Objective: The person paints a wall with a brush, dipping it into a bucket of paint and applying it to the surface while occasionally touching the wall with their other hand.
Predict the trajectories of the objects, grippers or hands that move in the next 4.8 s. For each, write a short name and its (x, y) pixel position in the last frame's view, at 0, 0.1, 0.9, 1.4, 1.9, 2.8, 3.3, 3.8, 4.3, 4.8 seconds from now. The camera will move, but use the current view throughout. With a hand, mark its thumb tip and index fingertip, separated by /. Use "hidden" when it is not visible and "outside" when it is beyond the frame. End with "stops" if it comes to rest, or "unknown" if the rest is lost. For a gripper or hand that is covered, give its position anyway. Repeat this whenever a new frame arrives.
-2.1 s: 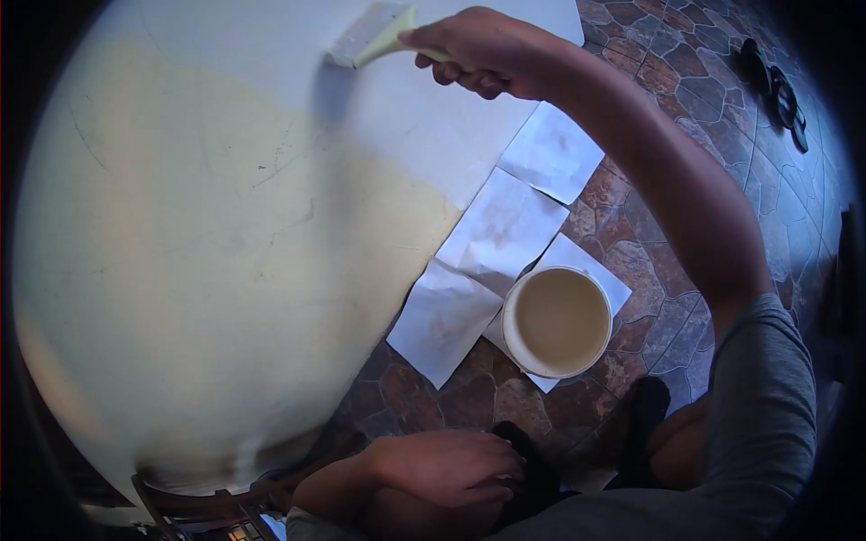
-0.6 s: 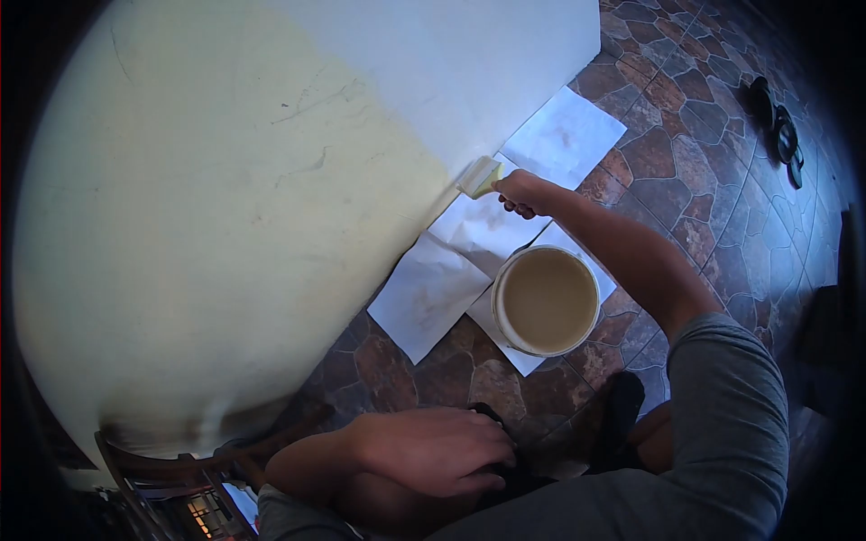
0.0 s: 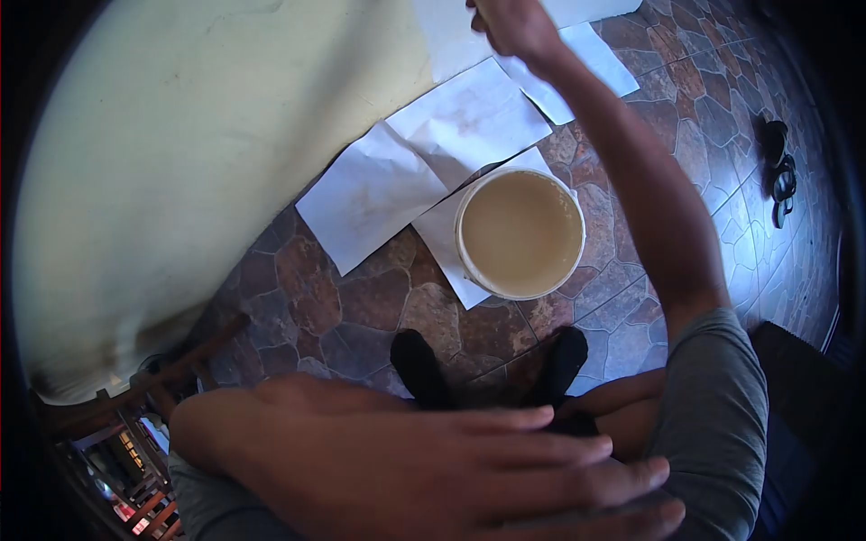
paintbrush with pale green handle: (462, 29) (459, 21) (474, 66) (481, 88) outside (475, 30) outside (488, 77) outside (477, 38)
left hand: outside/(619, 510) outside (460, 449)/(498, 405) (451, 453)/(475, 414) (451, 460)/(469, 423) (457, 481)/(483, 433) (448, 435)/(473, 396) (443, 425)/(469, 384) (464, 444)/(486, 406) (453, 467)/(479, 426)
right hand: outside/(468, 9) (477, 43)/(485, 69) unknown

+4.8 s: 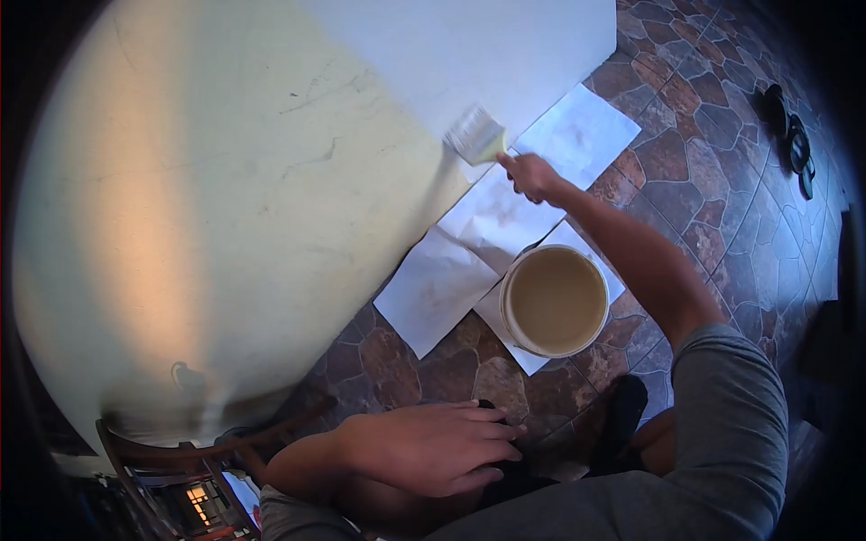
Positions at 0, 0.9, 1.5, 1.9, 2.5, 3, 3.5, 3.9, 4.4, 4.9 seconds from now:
paintbrush with pale green handle: (486, 143) (486, 151) (420, 47) outside (390, 25) (374, 19) hidden hidden outside hidden
left hand: (490, 478)/(514, 450) (494, 488)/(511, 461) (495, 485)/(506, 460) (500, 519)/(520, 492) (489, 534)/(496, 506) outside/(506, 515) outside/(514, 515) outside/(511, 530) outside/(504, 532) outside/(492, 522)
right hand: (498, 153)/(512, 183) (493, 148)/(504, 171) (447, 59)/(460, 100) outside/(404, 8) (414, 10)/(442, 42) (404, 25)/(432, 59) unknown

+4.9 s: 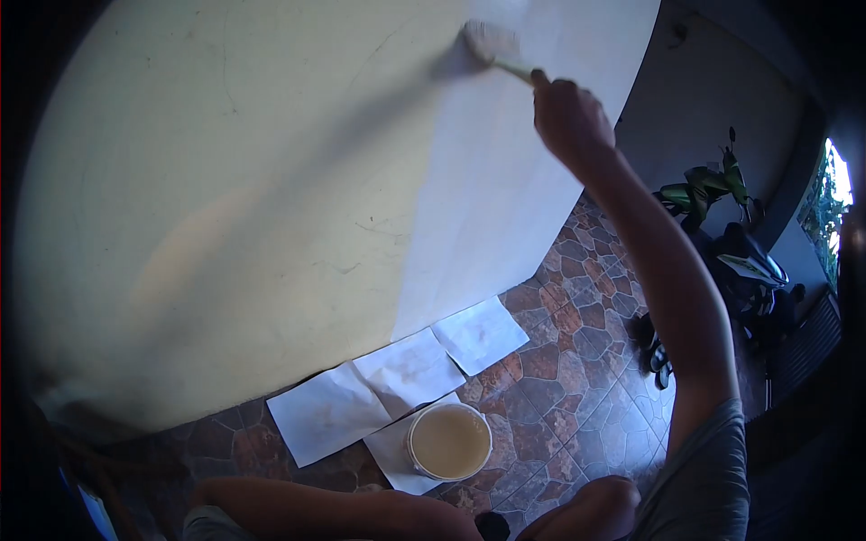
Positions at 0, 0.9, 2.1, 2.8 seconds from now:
paintbrush with pale green handle: (503, 58) (483, 110) (548, 54) (520, 140)
right hand: (547, 96)/(544, 89) (524, 145)/(521, 138) (585, 79)/(579, 77) (552, 173)/(546, 176)

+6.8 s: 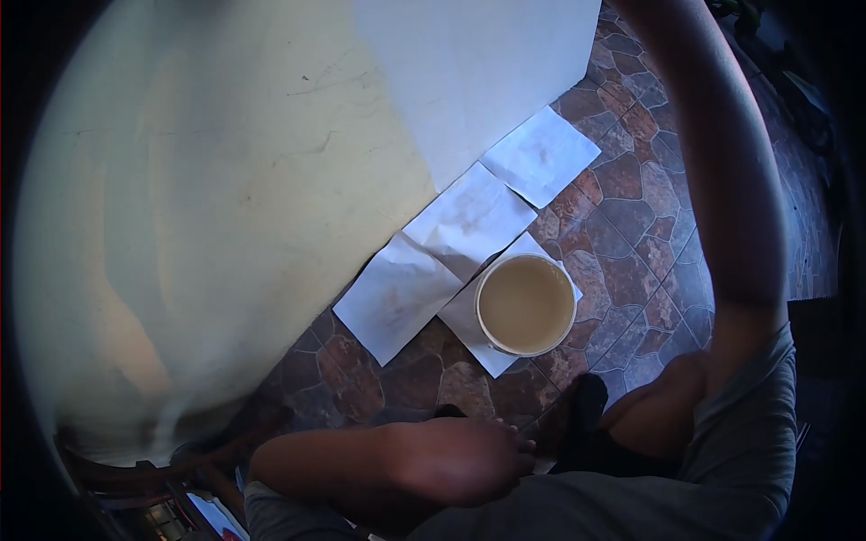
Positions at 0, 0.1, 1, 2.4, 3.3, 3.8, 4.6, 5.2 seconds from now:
paintbrush with pale green handle: hidden hidden (451, 129) hidden (432, 62) (457, 129) (471, 173) (457, 112)

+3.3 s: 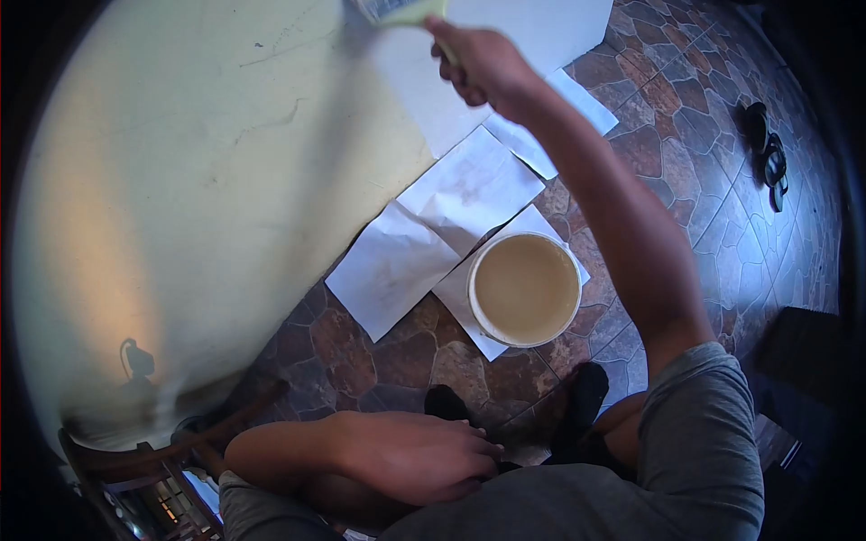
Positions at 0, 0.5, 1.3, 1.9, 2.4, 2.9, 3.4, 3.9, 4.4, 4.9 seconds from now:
paintbrush with pale green handle: (406, 11) (447, 89) (470, 138) (448, 70) (469, 93) (480, 99) (478, 44) (488, 121) (558, 52) (487, 112)
left hand: (472, 484)/(480, 469) (474, 501)/(488, 475) (480, 466)/(491, 446) (473, 462)/(486, 443) (475, 473)/(484, 454) (481, 471)/(490, 454) (476, 470)/(488, 448) (472, 470)/(486, 451) (469, 450)/(480, 438) (470, 434)/(480, 425)
right hand: (436, 19)/(441, 59) (453, 93)/(468, 122) (475, 142)/(486, 164) (462, 82)/(474, 119) (478, 100)/(488, 125) (493, 104)/(504, 136) (493, 63)/(509, 101) (495, 131)/(507, 153) (541, 68)/(555, 80) (505, 128)/(515, 132)

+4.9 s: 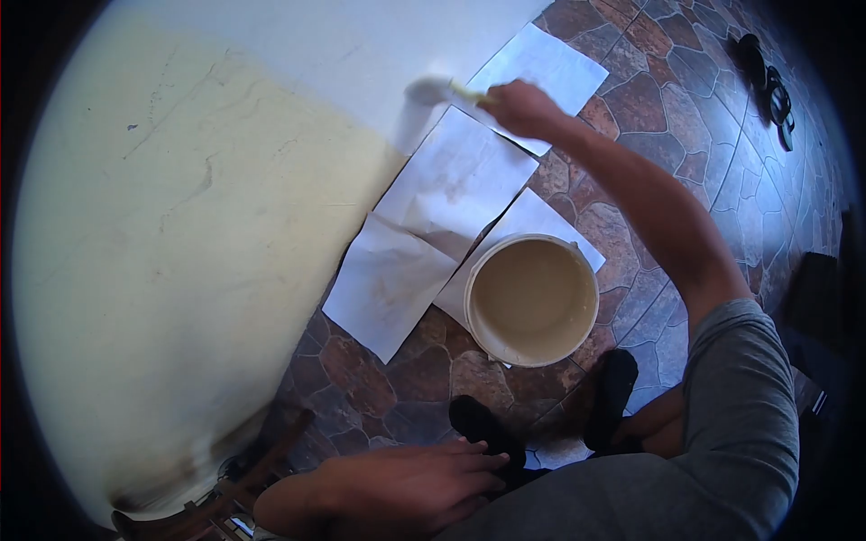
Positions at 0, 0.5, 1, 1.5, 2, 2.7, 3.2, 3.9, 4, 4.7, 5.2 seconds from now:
paintbrush with pale green handle: (452, 92) (439, 114) (532, 27) (428, 128) (505, 40) (453, 78) (446, 88) (491, 33) (437, 66) (442, 30) (387, 66)
right hand: (477, 107)/(491, 108) (464, 136)/(476, 140) (538, 52)/(546, 62) (470, 145)/(482, 143) (519, 67)/(527, 78) (480, 93)/(492, 99) (463, 115)/(474, 123) (506, 62)/(519, 69) (455, 90)/(471, 99) (470, 55)/(495, 67) (434, 90)/(458, 97)

